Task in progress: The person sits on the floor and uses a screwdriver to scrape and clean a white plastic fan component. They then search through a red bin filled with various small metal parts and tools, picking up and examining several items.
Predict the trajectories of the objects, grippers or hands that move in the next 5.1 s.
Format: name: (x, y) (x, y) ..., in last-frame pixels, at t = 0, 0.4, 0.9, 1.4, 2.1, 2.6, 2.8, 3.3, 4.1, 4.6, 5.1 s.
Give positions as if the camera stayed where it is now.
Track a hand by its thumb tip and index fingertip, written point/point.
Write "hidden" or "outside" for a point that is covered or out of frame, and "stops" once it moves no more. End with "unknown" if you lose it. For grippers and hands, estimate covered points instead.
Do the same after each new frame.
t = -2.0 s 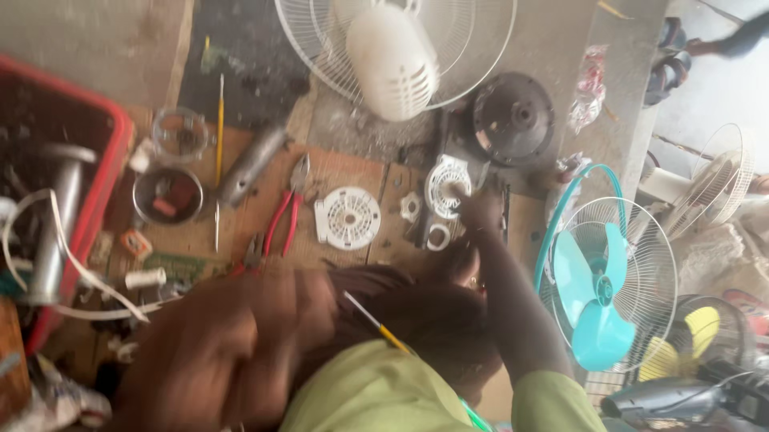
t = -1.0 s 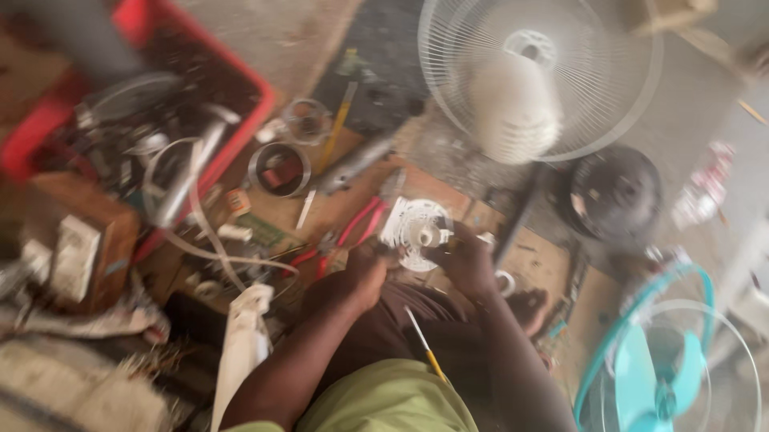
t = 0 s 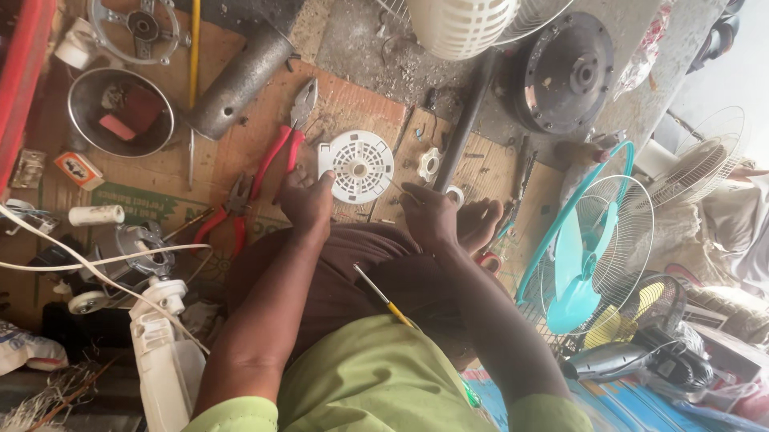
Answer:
white round slotted fan motor cover: (357, 167) (359, 167) (360, 167) (358, 167) (363, 172) (343, 189) (342, 186) (344, 188) (374, 179) (366, 189) (367, 191)
short yellow-handled screwdriver: (406, 193) (404, 185) (403, 184) (397, 182) (400, 192) (382, 214) (379, 215) (385, 208) (395, 195) hidden hidden
left hand: (335, 158)/(302, 152) (337, 162)/(311, 161) (337, 160)/(315, 160) (349, 161)/(338, 157) (362, 168)/(357, 165) (337, 192)/(336, 190) (337, 189)/(333, 181) (341, 191)/(335, 186) (376, 205)/(371, 176) (365, 208)/(356, 194) (365, 211)/(358, 197)
right hand: (403, 194)/(405, 180) (402, 182)/(402, 172) (399, 179)/(399, 168) (398, 178)/(394, 193) (396, 174)/(397, 176) (384, 201)/(379, 200) (382, 209)/(377, 211) (373, 207)/(369, 208) (387, 179)/(381, 172) (385, 229)/(370, 216) (366, 224)/(365, 235)

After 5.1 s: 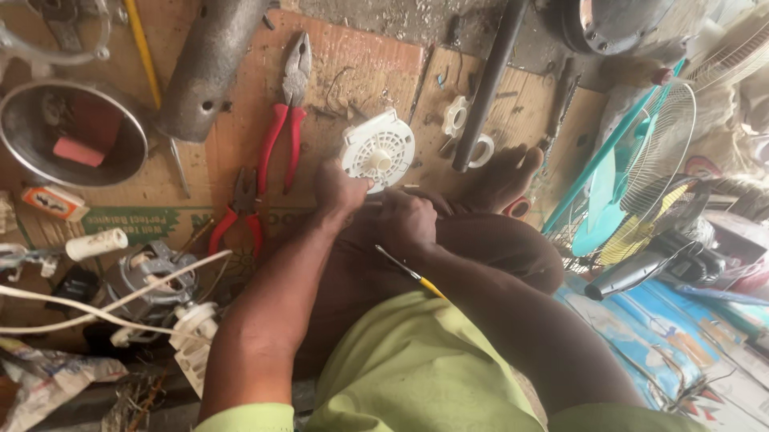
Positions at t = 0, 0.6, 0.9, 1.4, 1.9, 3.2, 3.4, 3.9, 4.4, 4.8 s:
white round slotted fan motor cover: (379, 151) (383, 155) (384, 154) (380, 150) (374, 151) (371, 154) (376, 160) (374, 164) (387, 198) (378, 246)
short yellow-handled screwdriver: hidden hidden hidden hidden hidden hidden hidden (406, 198) (418, 232) (430, 266)
left hand: (378, 174)/(368, 158) (377, 177)/(368, 161) (374, 178)/(368, 163) (366, 177)/(358, 163) (366, 172)/(353, 159) (360, 179)/(347, 170) (362, 181)/(350, 177) (378, 189)/(372, 169) (381, 260)/(372, 157) (367, 272)/(359, 180)
right hand: (383, 192)/(383, 202) (389, 212)/(373, 194) (385, 193)/(382, 186) (387, 190)/(386, 187) (383, 175)/(377, 175) (387, 187)/(379, 186) (381, 173)/(381, 176) (399, 204)/(397, 189) (414, 229)/(409, 211) (431, 252)/(422, 240)

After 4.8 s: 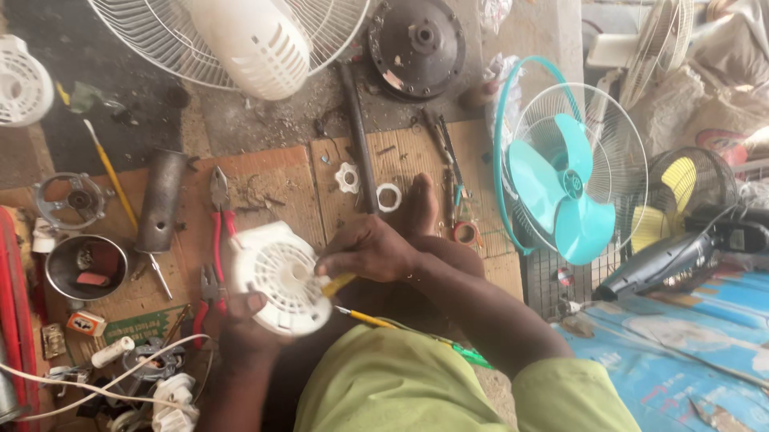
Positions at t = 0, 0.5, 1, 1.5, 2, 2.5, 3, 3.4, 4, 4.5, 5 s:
white round slotted fan motor cover: (282, 280) (276, 257) (271, 248) (291, 266) (257, 249) (287, 249) (298, 245) (306, 279) (273, 247) (142, 255) (209, 237)
short yellow-handled screwdriver: (334, 286) (333, 283) (332, 280) (330, 276) (331, 271) (331, 265) (331, 260) (343, 267) hidden hidden (302, 277)
left hand: (262, 296)/(260, 236) (253, 252)/(275, 224) (236, 250)/(275, 216) (276, 289)/(291, 253) (258, 265)/(256, 210) (293, 265)/(290, 211) (324, 266)/(289, 208) (297, 317)/(313, 245) (281, 291)/(271, 214) (65, 292)/(152, 222) (115, 241)/(209, 172)
right hand: (325, 271)/(321, 266) (313, 282)/(301, 266) (305, 310)/(279, 268) (311, 199)/(302, 155) (307, 268)/(282, 236) (316, 254)/(294, 210) (318, 233)/(302, 194) (325, 210)/(314, 156) (305, 278)/(288, 276) (436, 227)/(425, 228) (316, 290)/(301, 272)

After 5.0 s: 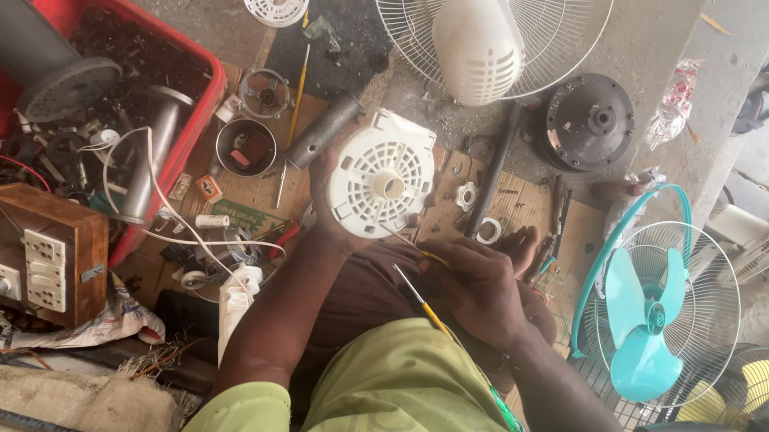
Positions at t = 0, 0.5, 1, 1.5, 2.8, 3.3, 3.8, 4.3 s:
white round slotted fan motor cover: (381, 178) (401, 184) (386, 186) (414, 197) (430, 191) (433, 196) (414, 195) (416, 197)
short yellow-handled screwdriver: (421, 251) (405, 234) (396, 238) hidden (436, 238) (459, 228) (458, 225) (454, 232)
left hand: (328, 141)/(408, 131) (387, 177)/(414, 169) (340, 173)/(401, 153) (410, 191)/(424, 194) (428, 196)/(427, 185) (417, 179)/(443, 176) (397, 168)/(432, 169) (385, 158)/(421, 159)
right hand: (426, 268)/(422, 246) (421, 256)/(415, 240) (414, 249)/(401, 245) (417, 261)/(414, 240) (469, 179)/(462, 164) (490, 183)/(485, 179) (463, 201)/(481, 166) (469, 198)/(479, 165)

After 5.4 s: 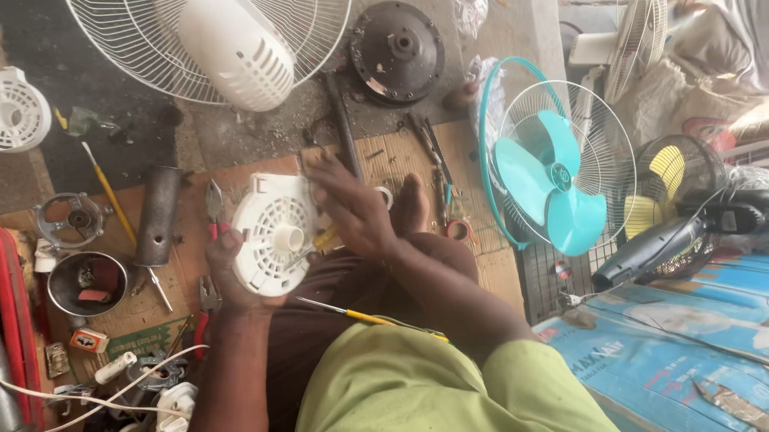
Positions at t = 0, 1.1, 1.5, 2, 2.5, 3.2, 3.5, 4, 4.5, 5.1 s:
white round slotted fan motor cover: (276, 235) (191, 224) (303, 220) (300, 211) stops
short yellow-handled screwdriver: (320, 241) (373, 207) (340, 202) (314, 201) (334, 208) hidden hidden hidden (284, 214) (90, 288)
left hand: (238, 227)/(275, 191) (138, 231)/(196, 180) (264, 192)/(296, 183) (118, 280)/(127, 272) outside outside outside outside outside outside
right hand: (316, 193)/(306, 168) (392, 207)/(377, 197) (334, 222)/(328, 202) (293, 205)/(299, 185) (325, 232)/(334, 239) (339, 258)/(339, 258) (327, 256)/(326, 256) (311, 254)/(309, 255) (283, 215)/(278, 211) (90, 317)/(117, 311)

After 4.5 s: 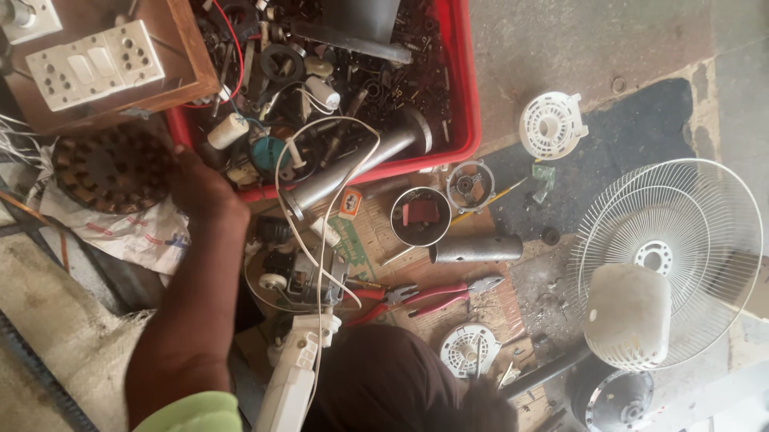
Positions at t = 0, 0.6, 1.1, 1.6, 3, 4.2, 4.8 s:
short yellow-handled screwdriver: (478, 360) (411, 234) (241, 286) (339, 182) hidden (527, 282) (469, 246)
flanged steel tube: (356, 163) (356, 163) (356, 163) (374, 155) (478, 98) stops
reddish sandpaper piece: (421, 212) (421, 212) (421, 212) (421, 212) (426, 208) (505, 250) (435, 233)
left hand: (179, 138)/(185, 141) (191, 144)/(186, 161) (200, 150)/(193, 170) (197, 143)/(188, 162) (193, 153)/(165, 172) (184, 158)/(158, 167) (188, 159)/(162, 172)
right hand: (480, 363)/(475, 347) (387, 242)/(383, 247) (273, 278)/(259, 263) (311, 191)/(317, 189) (408, 217)/(426, 215) (501, 264)/(490, 263) (448, 259)/(440, 241)

